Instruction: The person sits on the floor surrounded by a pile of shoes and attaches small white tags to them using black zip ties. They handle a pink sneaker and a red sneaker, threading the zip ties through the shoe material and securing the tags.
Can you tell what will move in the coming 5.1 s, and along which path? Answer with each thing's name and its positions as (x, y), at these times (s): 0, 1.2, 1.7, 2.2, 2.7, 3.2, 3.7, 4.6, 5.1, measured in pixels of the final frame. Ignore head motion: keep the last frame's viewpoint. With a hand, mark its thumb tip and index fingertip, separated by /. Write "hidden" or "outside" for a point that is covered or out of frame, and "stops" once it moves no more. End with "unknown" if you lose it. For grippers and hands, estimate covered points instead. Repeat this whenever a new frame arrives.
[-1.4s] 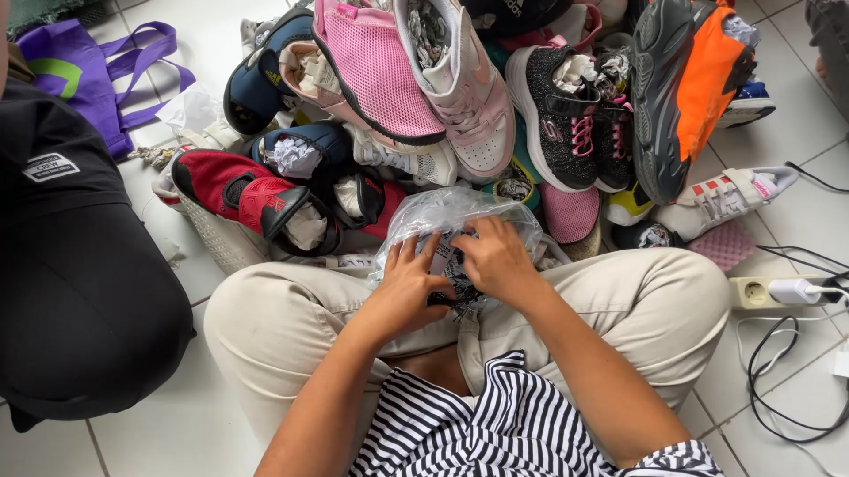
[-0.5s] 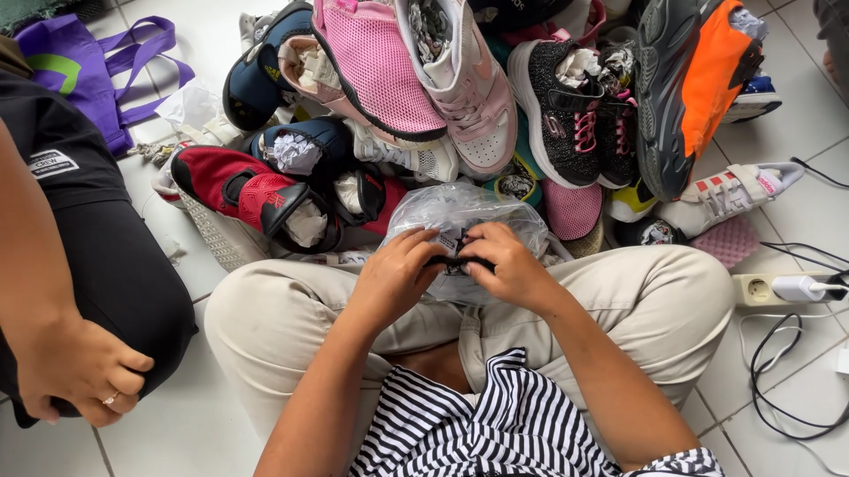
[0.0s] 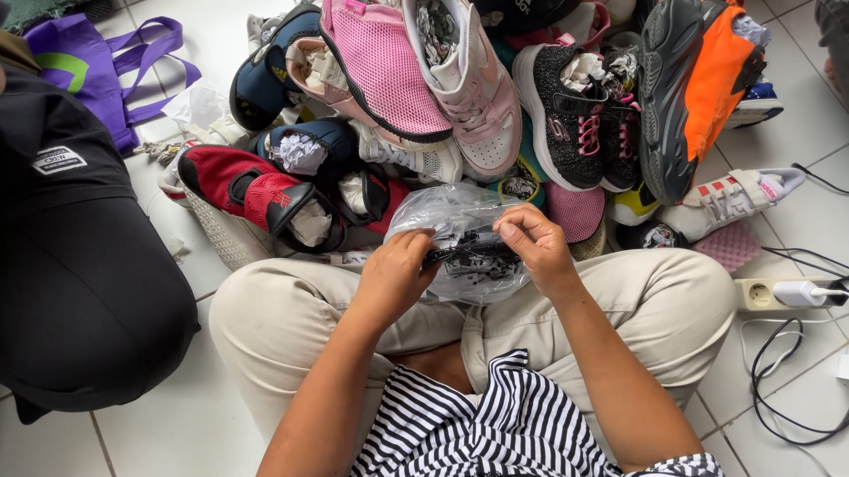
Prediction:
bundle of black zip ties: (467, 249) (452, 258) (459, 262) (470, 262) (476, 255) (477, 249) (493, 224) (492, 218) (483, 224)
left hand: (436, 264)/(431, 249) (424, 229)/(428, 227) (413, 225)/(417, 202) (438, 263)/(437, 257) (444, 256)/(449, 253) (423, 257)/(433, 237) (428, 250)/(438, 233) (452, 254)/(450, 247) (431, 249)/(431, 249)
right hand: (503, 224)/(496, 229) (483, 242)/(478, 238) (497, 227)/(488, 223) (488, 239)/(490, 221) (477, 256)/(477, 252) (499, 230)/(496, 228) (522, 216)/(518, 213) stops

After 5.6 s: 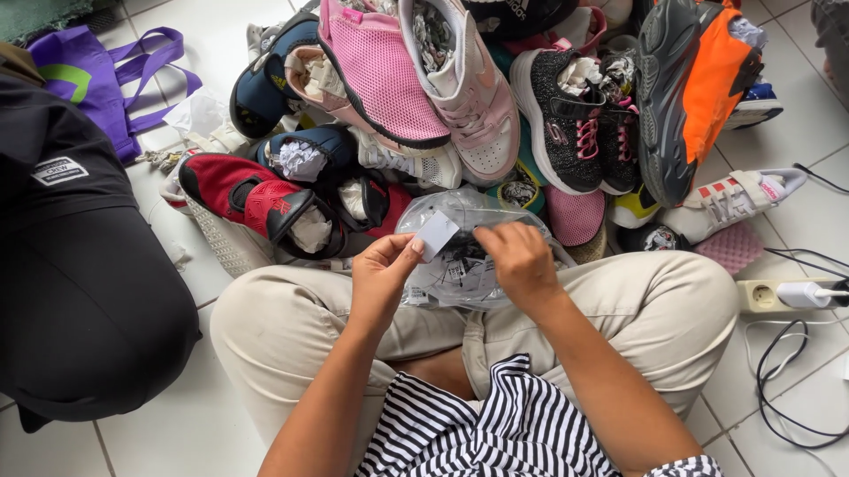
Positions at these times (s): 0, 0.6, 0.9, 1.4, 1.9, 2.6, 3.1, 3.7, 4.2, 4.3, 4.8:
bundle of black zip ties: (467, 248) (467, 248) (467, 248) (467, 248) (467, 248) (467, 248) (467, 248) (467, 248) (450, 244) (449, 244) (460, 251)
small white printed tag: (435, 235) (437, 242) (479, 262) (460, 246) (472, 280) (479, 259) (464, 266) (499, 231) (500, 230) (501, 235) (510, 233)
left hand: (420, 242)/(420, 232) (418, 246)/(421, 236) (462, 274)/(466, 270) (417, 254)/(400, 220) (398, 250)/(401, 241) (431, 249)/(429, 247) (398, 230)/(400, 236) (419, 256)/(421, 230) (478, 258)/(460, 258) (480, 254)/(462, 256) (466, 265)/(455, 266)
right hand: (482, 235)/(479, 234) (510, 231)/(512, 218) (467, 277)/(465, 289) (466, 247)/(460, 242) (478, 279)/(490, 290) (481, 264)/(477, 262) (468, 263)/(466, 266) (505, 235)/(491, 236) (501, 233)/(487, 232) (506, 235)/(489, 230) (503, 248)/(503, 240)

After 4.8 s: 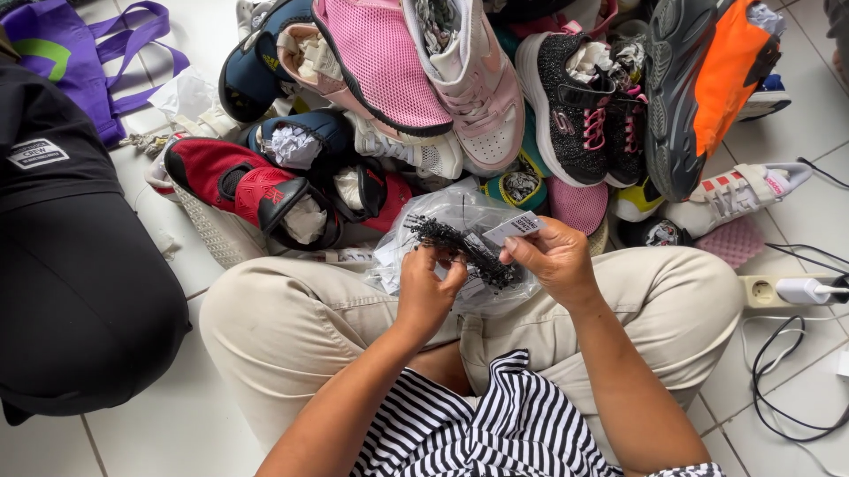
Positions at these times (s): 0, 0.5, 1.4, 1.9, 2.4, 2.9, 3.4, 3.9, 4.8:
bundle of black zip ties: (460, 248) (467, 250) (474, 242) (474, 240) (464, 237) (460, 229) (456, 231) (466, 232) (456, 227)
small white printed tag: (512, 229) (509, 236) (513, 230) (514, 231) (510, 253) (483, 264) (517, 261) (515, 240) (509, 238)
left hand: (465, 261)/(454, 261) (468, 255)/(463, 254) (465, 259)/(454, 267) (466, 254)/(460, 257) (456, 245)/(451, 251) (439, 237)/(444, 240) (426, 233)/(431, 230) (444, 246)/(420, 220) (472, 263)/(466, 263)
right hand: (504, 244)/(504, 235) (508, 240)/(524, 232) (500, 222)/(498, 222) (500, 228)/(501, 228) (492, 246)/(491, 234) (471, 253)/(476, 255) (496, 272)/(496, 269) (491, 248)/(494, 247) (483, 236)/(486, 237)

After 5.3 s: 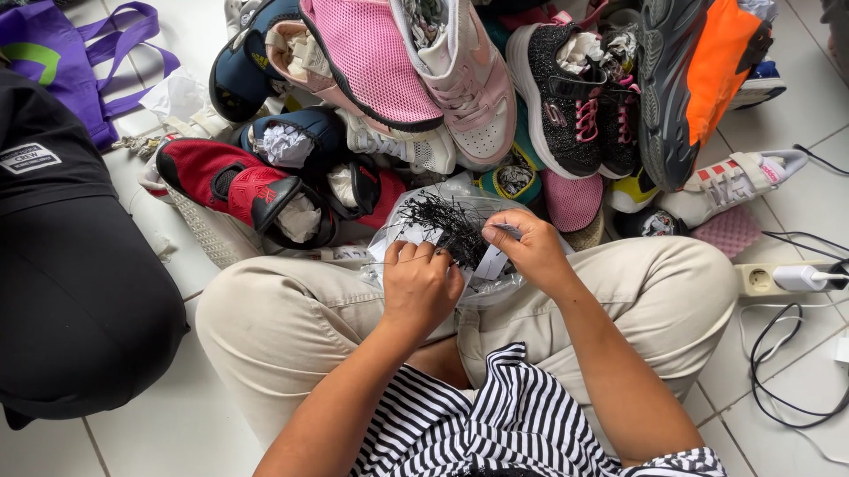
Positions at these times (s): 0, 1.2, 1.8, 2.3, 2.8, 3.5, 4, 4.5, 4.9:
bundle of black zip ties: (451, 224) (463, 224) (470, 226) (446, 235) (449, 243) (456, 231) (445, 235) (456, 237) (456, 237)
small white printed tag: (505, 231) (527, 219) (542, 214) (501, 231) (498, 290) (478, 303) (541, 290) (520, 267) (484, 229)
left hand: (450, 268)/(444, 266) (419, 280)/(432, 262) (384, 288)/(402, 285) (452, 322)/(462, 326) (481, 326)/(487, 325) (455, 230)/(445, 236) (436, 243)/(434, 251) (427, 283)/(429, 270) (452, 186)/(462, 182)
right hand: (485, 228)/(486, 229) (509, 209)/(509, 217) (525, 202)/(520, 214) (483, 231)/(490, 224) (476, 286)/(477, 286) (472, 309)/(465, 305) (517, 296)/(513, 289) (494, 275)/(491, 270) (454, 244)/(458, 243)

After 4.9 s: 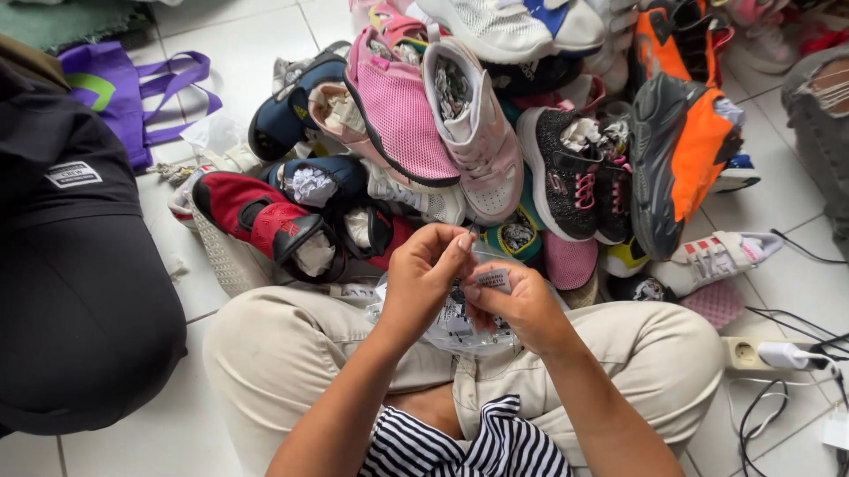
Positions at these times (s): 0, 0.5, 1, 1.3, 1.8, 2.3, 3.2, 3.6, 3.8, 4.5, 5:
clear plastic bag of tags: (458, 302) (458, 302) (458, 302) (458, 302) (458, 302) (458, 302) (458, 302) (458, 302) (458, 302) (458, 302) (475, 299)
small white printed tag: (492, 280) (507, 264) (506, 269) (505, 274) (502, 274) (498, 278) (489, 266) (501, 284) (505, 291) (567, 265) (529, 303)
single black zip tie: (480, 252) (485, 260) (488, 269) (485, 268) (485, 269) (482, 268) (484, 271) (496, 263) (491, 270) (565, 235) (523, 275)
left hand: (469, 239)/(478, 236) (480, 270)/(484, 254) (474, 269)/(480, 270) (469, 266)/(478, 268) (480, 271)/(484, 276) (475, 268)/(480, 275) (487, 277)/(489, 265) (476, 276)/(479, 275) (479, 280)/(484, 277) (428, 254)/(427, 235) (432, 301)/(422, 256)
right hand: (464, 291)/(467, 290) (516, 260)/(512, 254) (512, 269)/(515, 258) (507, 275)/(507, 260) (505, 277)/(505, 260) (500, 281)/(500, 264) (489, 271)/(490, 267) (528, 255)/(528, 259) (538, 259)/(537, 260) (578, 227)/(576, 226) (524, 280)/(520, 275)

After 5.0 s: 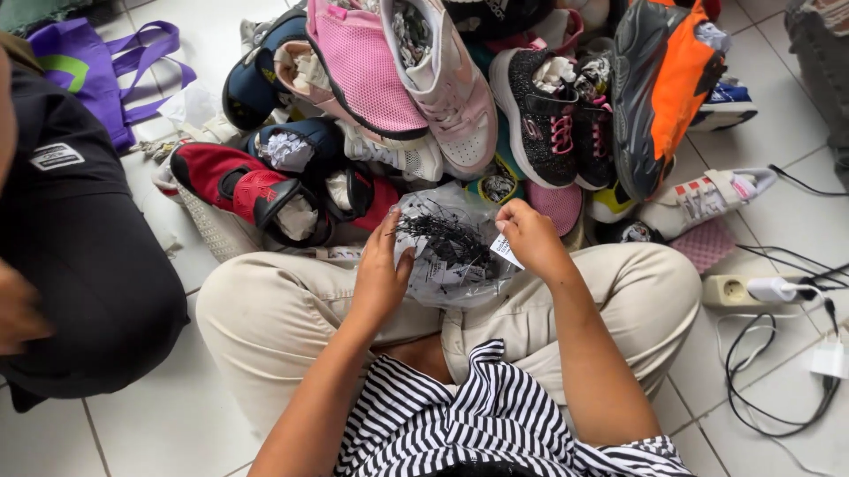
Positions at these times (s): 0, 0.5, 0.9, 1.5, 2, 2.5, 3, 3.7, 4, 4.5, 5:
clear plastic bag of tags: (454, 248) (504, 244) (481, 252) (483, 245) stops
small white printed tag: (508, 249) (557, 258) (536, 247) (556, 242) (589, 233) (589, 227) (545, 254) (474, 296) (475, 292) (492, 284) hidden
single black zip tie: (501, 223) hidden hidden hidden hidden hidden hidden hidden hidden (484, 254) (420, 233)
pink and white high-top sneaker: (442, 83) (442, 83) (442, 83) (438, 81) (444, 77) (418, 4) (454, 258) (454, 259) (460, 260) (463, 256) (449, 261)
left hand: (411, 252)/(397, 209) (481, 217)/(489, 181) (459, 245)/(463, 213) (409, 126)/(408, 67) (430, 87)/(416, 60) (429, 2)/(358, 7) (408, 288)/(393, 301) (443, 314)/(438, 312) (453, 305)/(429, 281) (449, 302)/(431, 266) (410, 223)/(430, 223)
right hand: (502, 227)/(498, 223) (561, 227)/(560, 224) (547, 224)/(545, 220) (573, 210)/(572, 208) (608, 202)/(605, 203) (606, 200)/(606, 200) (561, 280)/(564, 275) (476, 265)/(474, 264) (476, 262)/(475, 261) (495, 252)/(494, 251) (464, 232)/(462, 235)

